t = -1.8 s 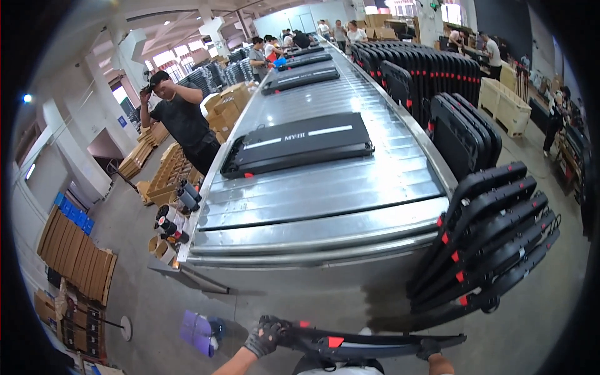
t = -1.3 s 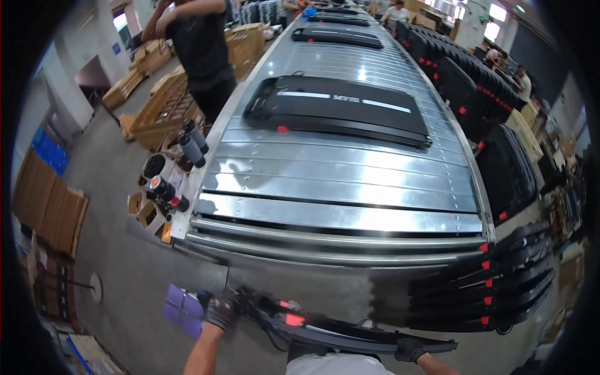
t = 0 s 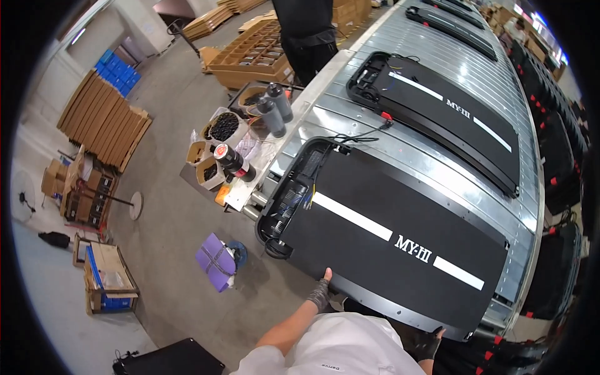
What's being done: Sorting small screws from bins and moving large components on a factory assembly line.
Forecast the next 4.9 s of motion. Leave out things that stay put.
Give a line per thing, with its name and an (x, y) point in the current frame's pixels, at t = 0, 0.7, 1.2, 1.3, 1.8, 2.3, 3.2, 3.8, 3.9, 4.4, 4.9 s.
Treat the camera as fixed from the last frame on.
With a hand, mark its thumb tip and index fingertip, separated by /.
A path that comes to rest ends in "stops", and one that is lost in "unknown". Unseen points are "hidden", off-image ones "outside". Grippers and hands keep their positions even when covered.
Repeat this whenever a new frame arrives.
black treadmill deck with white stripe: (380, 236) (390, 226) (390, 216) stops
handful of black bolts: hidden hidden hidden hidden hidden hidden (214, 159) (187, 172) (186, 176) (193, 178) (209, 174)
left hand: (330, 272)/(336, 278) (340, 261)/(340, 270) (271, 289)/(271, 287) (256, 284)/(254, 283) (220, 256)/(221, 255) (193, 169)/(195, 166) (211, 165)/(216, 161) (189, 170)/(192, 170) (188, 174)/(191, 174) (197, 179)/(201, 178) (210, 174)/(214, 173)
right hand: (447, 329)/(434, 319) (447, 309)/(431, 313) (351, 305)/(351, 308) (322, 294)/(325, 295) (244, 239)/(250, 237) (270, 240)/(273, 242) (212, 232)/(215, 235) (222, 185)/(227, 182) (223, 185)/(228, 182) (232, 186)/(233, 187) (224, 177)/(225, 175)

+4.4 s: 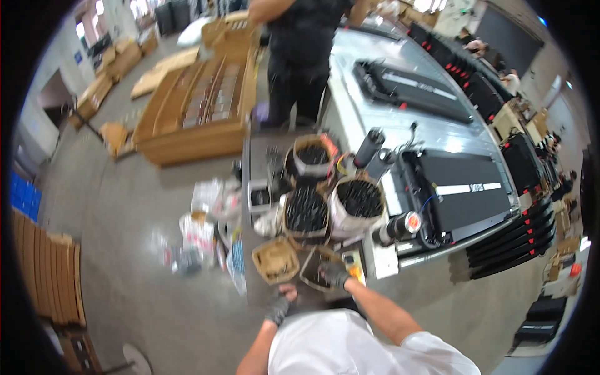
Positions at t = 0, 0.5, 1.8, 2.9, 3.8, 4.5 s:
handful of black bolts: (289, 296) (299, 275) (308, 268) (310, 263) (316, 264) (317, 268)
handful of small black washers: (324, 271) (335, 265) (333, 269) (332, 266) (335, 271) (338, 268)
left hand: (301, 291)/(299, 287) (305, 274)/(306, 270) (313, 264)/(313, 262) (318, 258)/(316, 256) (321, 259)/(325, 256) (322, 262)/(325, 261)
right hand: (327, 268)/(326, 269) (334, 263)/(328, 261) (331, 269)/(325, 267) (331, 266)/(327, 262) (334, 268)/(330, 267) (339, 265)/(337, 263)

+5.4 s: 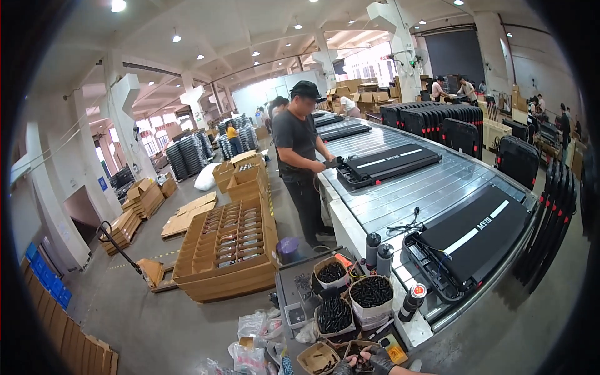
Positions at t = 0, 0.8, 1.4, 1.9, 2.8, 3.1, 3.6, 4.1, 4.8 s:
left hand: (355, 356)/(359, 358) (350, 360)/(356, 361) (344, 363)/(347, 361) (347, 361)/(350, 359) (356, 358)/(359, 356) (356, 358)/(361, 356) (351, 357)/(357, 357) (340, 358)/(348, 357) (348, 358)/(354, 356)
right hand: (361, 352)/(361, 349) (366, 356)/(363, 358) (376, 354)/(366, 352) (370, 355)/(365, 352) (369, 351)/(367, 351) (365, 355)/(363, 354) (365, 352)/(361, 352) (376, 353)/(365, 353) (374, 351)/(369, 351)

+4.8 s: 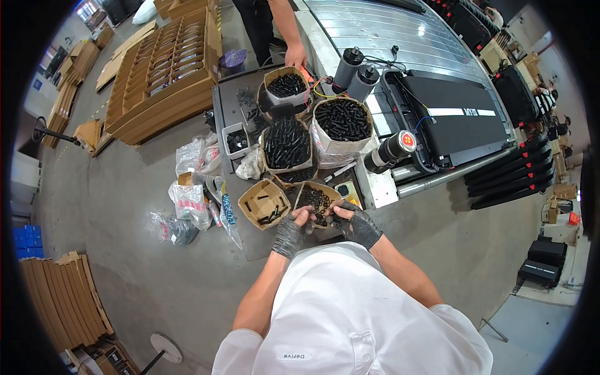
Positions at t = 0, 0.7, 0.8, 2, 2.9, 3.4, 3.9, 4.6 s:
handful of black bolts: (307, 217) (308, 212) (308, 212) (317, 213) (309, 207) (307, 208) (284, 160) (291, 160)
handful of small black washers: (333, 212) (321, 215) (321, 214) (327, 209) (321, 206) (318, 210) (316, 204) (318, 205)
left hand: (305, 211)/(311, 208) (305, 205)/(308, 201) (305, 205)/(309, 201) (321, 215)/(321, 204) (316, 211)/(315, 205) (312, 208)/(311, 202) (290, 162)/(289, 159) (294, 162)/(294, 159)
right hand: (338, 208)/(332, 207) (320, 215)/(319, 212) (320, 215)/(319, 212) (326, 208)/(325, 204) (325, 203)/(318, 204) (317, 206)/(306, 204) (318, 199)/(308, 201) (320, 201)/(311, 202)

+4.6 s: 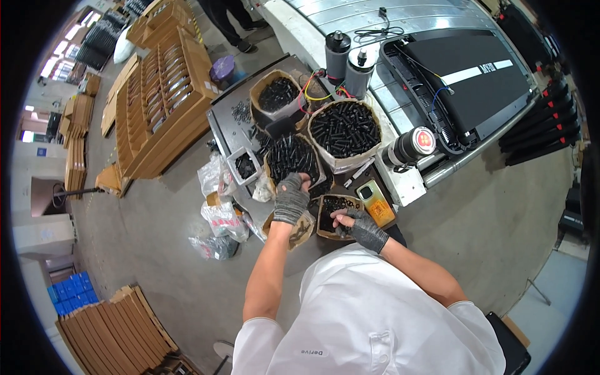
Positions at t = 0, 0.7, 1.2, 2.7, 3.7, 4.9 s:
handful of small black washers: (340, 220) (362, 228) (366, 228) (351, 234) (350, 233) (345, 233)
handful of black bolts: hidden hidden (300, 211) (337, 238) (338, 232) (336, 230)
left hand: (306, 180)/(305, 177) (293, 218)/(290, 210) (307, 209)/(304, 211) (341, 237)/(335, 230) (340, 230)/(336, 224) (336, 226)/(342, 222)
right hand: (341, 217)/(333, 218) (366, 222)/(358, 221) (372, 225)/(362, 221) (356, 238)/(342, 227) (351, 236)/(345, 226) (346, 233)/(343, 227)

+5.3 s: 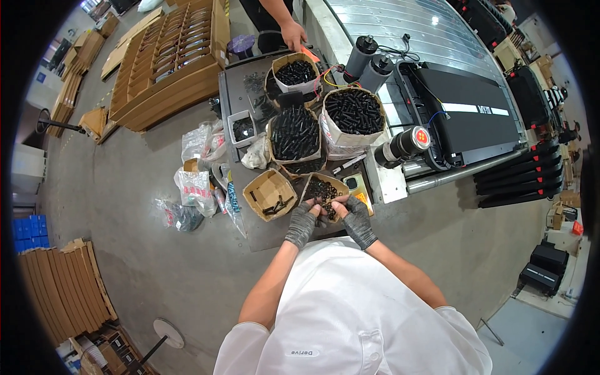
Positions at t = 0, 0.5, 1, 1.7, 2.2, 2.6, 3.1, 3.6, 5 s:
handful of black bolts: (316, 209) (315, 208) (312, 214) (317, 214) (318, 218) (288, 235) (289, 246) (302, 226) (311, 207)
left hand: (319, 204)/(321, 201) (318, 204)/(321, 199) (313, 208)/(313, 207) (319, 210)/(319, 209) (317, 211)/(320, 211) (286, 229)/(288, 229) (286, 241)/(290, 241) (299, 221)/(302, 220) (311, 204)/(313, 200)
right hand: (335, 205)/(334, 203) (340, 204)/(334, 204) (348, 211)/(335, 204) (338, 206)/(335, 206) (335, 210)/(330, 206) (328, 204)/(328, 200) (327, 213)/(323, 209) (325, 207)/(325, 205) (320, 206)/(322, 198)

